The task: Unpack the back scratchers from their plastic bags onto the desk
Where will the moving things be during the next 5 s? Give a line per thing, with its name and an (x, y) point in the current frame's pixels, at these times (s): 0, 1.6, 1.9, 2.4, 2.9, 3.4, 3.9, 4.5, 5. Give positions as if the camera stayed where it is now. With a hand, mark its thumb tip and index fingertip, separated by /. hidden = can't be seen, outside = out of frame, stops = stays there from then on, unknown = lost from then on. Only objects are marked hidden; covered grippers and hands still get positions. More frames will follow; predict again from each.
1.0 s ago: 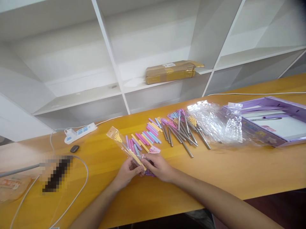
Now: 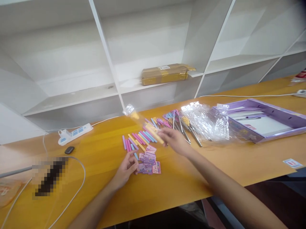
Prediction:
yellow back scratcher in a clear bag: (145, 125) (237, 118) stops
purple handle sleeve: (124, 142) (124, 142) (124, 142) (124, 142) (122, 144) (120, 148) (121, 144) (143, 162) (143, 159)
telescopic back scratcher with purple claw: (179, 121) (179, 121) (179, 121) (179, 121) (179, 121) (179, 120) (178, 113) (160, 147) (164, 145)
left hand: (138, 162)/(139, 152) (142, 166)/(143, 166) (132, 157)/(135, 157) (125, 148)/(127, 145) (123, 150)/(122, 147) (120, 152)/(120, 155) (120, 149)/(121, 154) (139, 164)/(138, 170) (138, 163)/(136, 170)

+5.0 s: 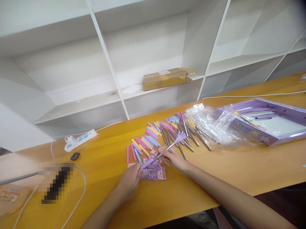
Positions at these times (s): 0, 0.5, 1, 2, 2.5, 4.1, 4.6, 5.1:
purple handle sleeve: (147, 164) (145, 165) (149, 167) (148, 167) (152, 171) (150, 188) (150, 187) (147, 179)
telescopic back scratcher with purple claw: (167, 149) (166, 149) (165, 154) (162, 157) (160, 162) (202, 149) (232, 152) (178, 150)
left hand: (142, 168)/(140, 175) (142, 168)/(140, 175) (144, 171)/(144, 177) (144, 170)/(143, 179) (148, 175)/(148, 185) (156, 186)/(160, 193) (155, 186)/(156, 194) (150, 176)/(153, 185)
right hand: (159, 148)/(157, 156) (160, 145)/(157, 154) (156, 154)/(151, 165) (174, 136)/(167, 149) (166, 143)/(159, 156) (250, 98)/(251, 106) outside (208, 106)/(200, 121)

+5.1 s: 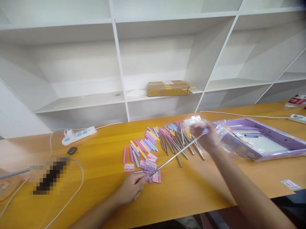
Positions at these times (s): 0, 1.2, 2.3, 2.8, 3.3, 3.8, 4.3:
purple handle sleeve: (144, 179) (143, 173) (149, 189) (144, 178) (144, 176) stops
telescopic back scratcher with purple claw: (176, 155) (148, 167) (222, 161) (175, 155) (149, 171) stops
left hand: (147, 176)/(149, 185) (145, 172)/(147, 173) (152, 190)/(157, 195) (147, 179)/(152, 179) (147, 174)/(151, 180) (147, 174)/(151, 174) (146, 175)/(150, 177)
right hand: (207, 118)/(198, 130) (152, 148)/(146, 163) (293, 123)/(283, 127) (205, 120)/(202, 127) (155, 152)/(149, 166) stops

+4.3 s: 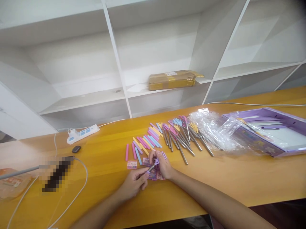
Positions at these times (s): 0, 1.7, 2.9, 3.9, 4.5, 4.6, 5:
purple handle sleeve: (145, 174) (147, 183) (139, 168) (139, 160) (140, 165) (141, 165) (147, 163)
telescopic back scratcher with purple claw: (151, 169) (195, 154) (145, 160) (142, 153) (143, 158) (147, 161) (162, 150)
clear plastic bag: (228, 129) hidden (227, 125) (185, 132) (147, 174) (146, 181) (133, 157)
left hand: (149, 173)/(154, 175) (150, 183)/(154, 182) (142, 166)/(145, 165) (140, 163)/(144, 158) (146, 172)/(147, 176) (149, 176)/(149, 180) (125, 152)/(127, 156)
right hand: (157, 150)/(151, 163) (186, 132)/(183, 140) (216, 125)/(236, 124) (191, 129)/(192, 120) (148, 163)/(145, 158) (146, 164)/(145, 165) (163, 148)/(165, 157)

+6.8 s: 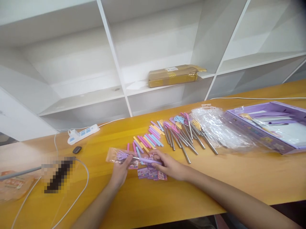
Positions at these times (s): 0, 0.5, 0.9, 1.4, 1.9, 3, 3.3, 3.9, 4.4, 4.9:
purple handle sleeve: (153, 162) (148, 167) (139, 173) (132, 160) (143, 168) (146, 173) (151, 168) (256, 114) (235, 135) (140, 189)
telescopic back scratcher with purple claw: (138, 158) (134, 162) (126, 166) (123, 154) (137, 158) (136, 161) (138, 158) (244, 105) (225, 127) (132, 173)
clear plastic bag: (134, 158) (131, 161) (125, 165) (126, 159) (136, 161) (134, 160) (134, 156) (242, 104) (224, 126) (130, 168)
left hand: (132, 155)/(132, 155) (134, 157)/(134, 159) (152, 180)/(152, 175) (139, 162)/(141, 161) (150, 175)/(153, 171) (152, 181)/(151, 174) (149, 174)/(148, 169) (150, 177)/(152, 174) (148, 171)/(151, 169) (128, 151)/(128, 148)
right hand: (152, 165)/(148, 156) (155, 180)/(156, 168) (153, 194)/(147, 167) (154, 178)/(153, 179) (150, 177)/(151, 176) (152, 176)/(159, 181) (152, 166)/(159, 170) (265, 119)/(278, 120) (239, 131)/(251, 135) (147, 179)/(151, 175)

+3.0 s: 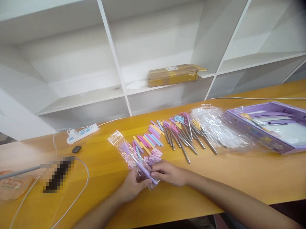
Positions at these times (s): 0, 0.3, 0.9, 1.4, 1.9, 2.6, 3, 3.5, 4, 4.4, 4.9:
purple handle sleeve: (146, 172) (150, 167) (256, 113) (235, 135) (139, 189) (131, 214) (131, 220) (135, 224) (136, 224) stops
telescopic back scratcher with purple claw: (136, 161) (138, 158) (244, 104) (225, 126) (132, 172) (138, 190) (139, 194) (140, 198) stops
clear plastic bag: (134, 160) (134, 156) (242, 104) (224, 125) (130, 168) (138, 191) (139, 195) (140, 195) stops
small pink and purple label card: (157, 153) (157, 153) (157, 153) (157, 153) (157, 153) (159, 150) (149, 163) (152, 152) (151, 152) (150, 154) (152, 152)
left hand: (152, 180)/(151, 173) (148, 174)/(147, 169) (150, 176)/(152, 174) (148, 171)/(151, 169) (127, 150)/(128, 147) (146, 165)/(147, 160) (148, 169)/(148, 158) (149, 172)/(143, 152) (149, 172)/(144, 153) (148, 172)/(145, 152) (149, 175)/(148, 157)
right hand: (152, 176)/(159, 181) (152, 165)/(159, 169) (265, 119)/(278, 120) (239, 131)/(251, 135) (147, 178)/(151, 175) (159, 146)/(159, 149) (152, 164)/(154, 164) (153, 155)/(153, 150) (153, 155)/(154, 152) (152, 158)/(155, 153) (154, 154)/(157, 153)

